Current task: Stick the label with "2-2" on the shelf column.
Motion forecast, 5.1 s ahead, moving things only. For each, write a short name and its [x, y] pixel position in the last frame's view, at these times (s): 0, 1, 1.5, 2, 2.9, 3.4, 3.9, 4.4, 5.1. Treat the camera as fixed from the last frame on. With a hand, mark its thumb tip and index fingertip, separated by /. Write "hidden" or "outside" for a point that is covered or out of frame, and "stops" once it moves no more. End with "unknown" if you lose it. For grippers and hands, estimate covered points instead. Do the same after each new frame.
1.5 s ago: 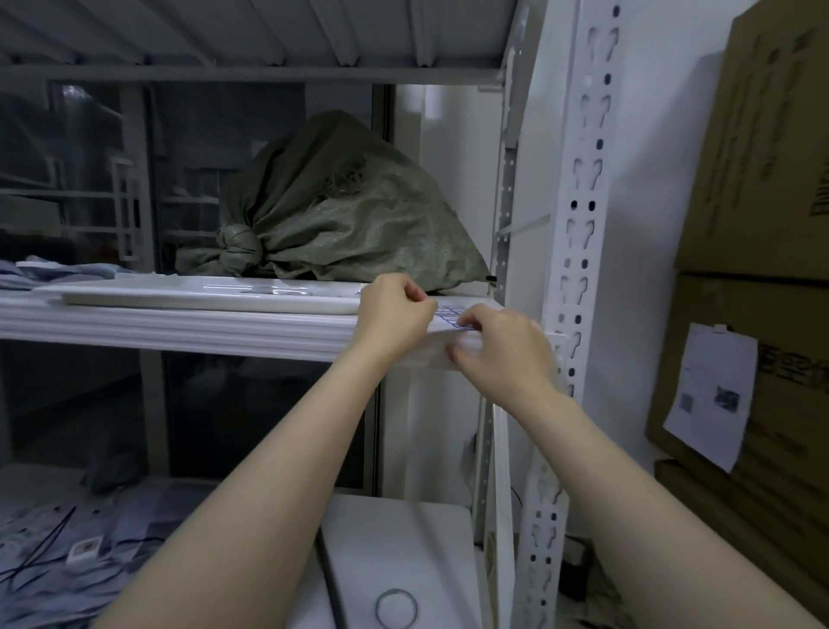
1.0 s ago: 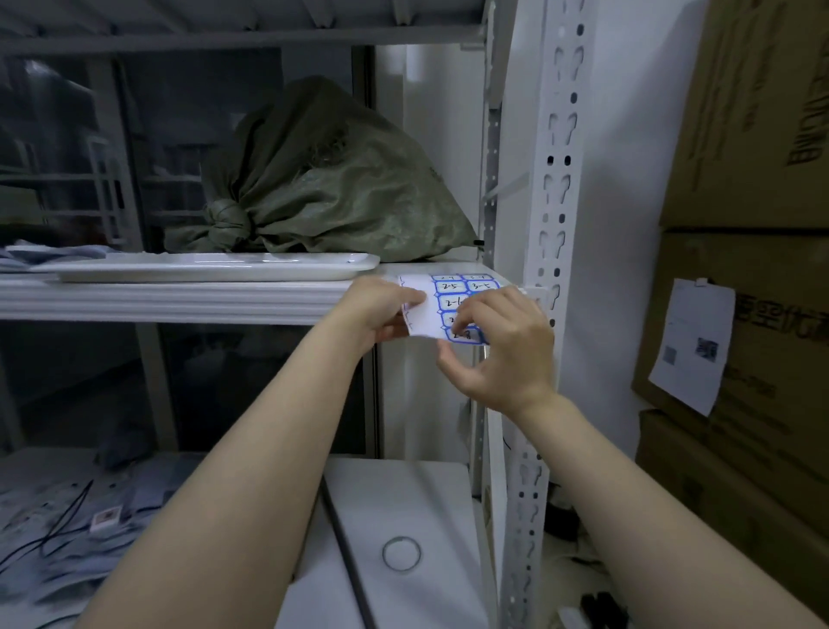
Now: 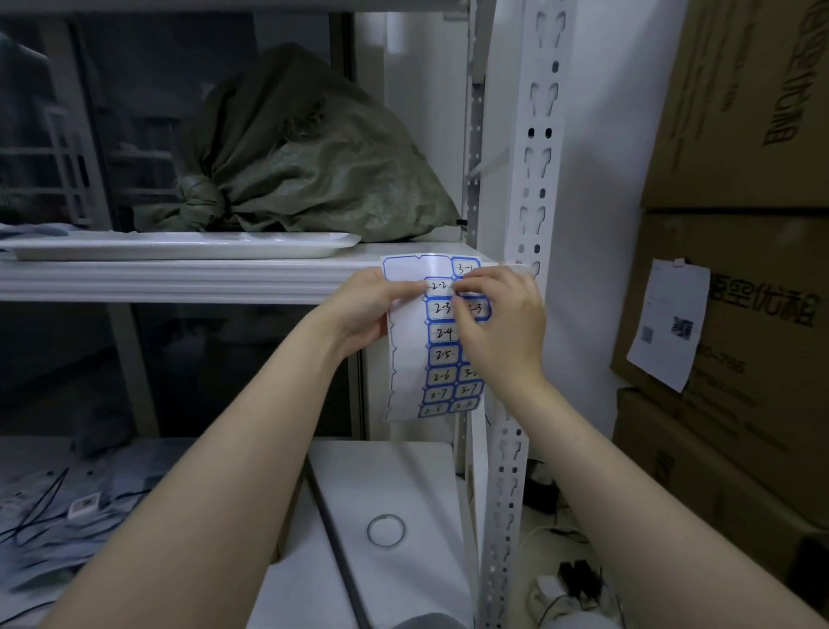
white sheet of blue-bordered labels: [437, 337] [437, 332] [433, 332] [444, 298] [456, 273] [446, 273] stops
blue-bordered "2-2" label: [439, 285] [447, 275] [462, 266] [500, 246] [547, 260] [563, 264] [580, 249] [550, 257] [527, 248]
left hand: [426, 287]/[437, 282] [432, 292]/[441, 271] [430, 284]/[439, 262] [411, 256]/[408, 240] [425, 238]/[431, 245] [494, 219]/[496, 236] [536, 275]/[523, 266] [536, 243]/[529, 258] [509, 237]/[506, 249]
right hand: [455, 294]/[454, 285] [445, 273]/[444, 268] [470, 256]/[459, 259] [520, 243]/[503, 251] [544, 261]/[547, 257] [563, 257]/[566, 258] [577, 251]/[587, 247] [554, 260]/[555, 257] [542, 243]/[540, 248]

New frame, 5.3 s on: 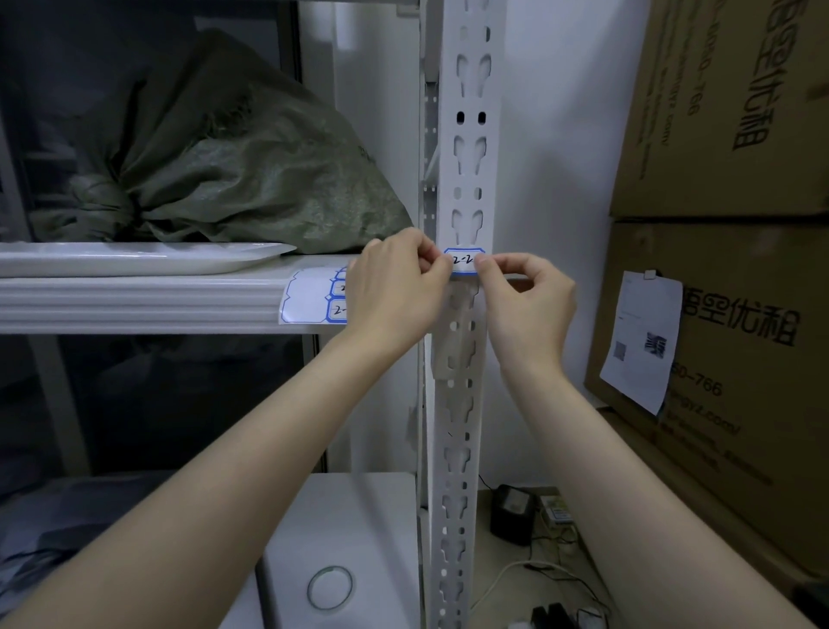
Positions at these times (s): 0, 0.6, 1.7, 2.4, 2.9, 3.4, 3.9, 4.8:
left hand: [444, 246]/[438, 262] [445, 246]/[441, 262] [442, 244]/[438, 262] [444, 248]/[439, 263] [443, 245]/[437, 260] [447, 248]/[435, 261] [484, 255]/[444, 260] [471, 263]/[442, 254]
right hand: [479, 253]/[482, 261] [478, 252]/[478, 261] [480, 250]/[479, 263] [478, 252]/[479, 263] [478, 253]/[480, 265] [478, 252]/[503, 271] [474, 257]/[461, 267] [470, 245]/[446, 270]

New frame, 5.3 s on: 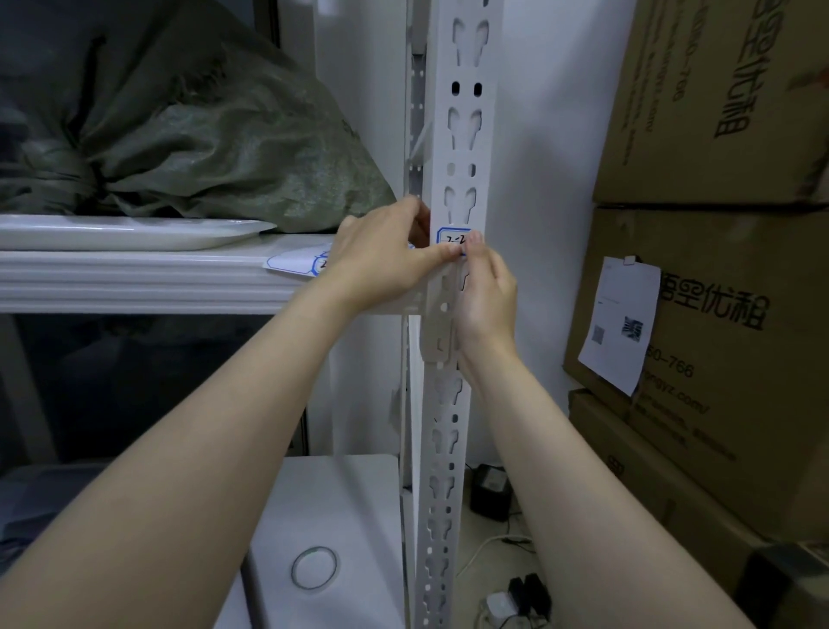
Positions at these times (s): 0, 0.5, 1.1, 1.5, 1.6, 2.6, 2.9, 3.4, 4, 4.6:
left hand: [464, 238]/[432, 230] [453, 220]/[434, 234] [461, 249]/[436, 235] [461, 248]/[434, 232] [460, 248]/[433, 232] [456, 255]/[439, 239] [460, 255]/[439, 239] [427, 221]/[436, 239] [430, 199]/[433, 240] [452, 245]/[437, 239]
right hand: [467, 230]/[441, 246] [461, 221]/[436, 250] [466, 259]/[448, 260] [458, 250]/[437, 253] [462, 239]/[438, 246] [448, 242]/[437, 253] [452, 240]/[435, 250] [436, 233]/[430, 257] [455, 218]/[426, 256] [468, 229]/[433, 248]

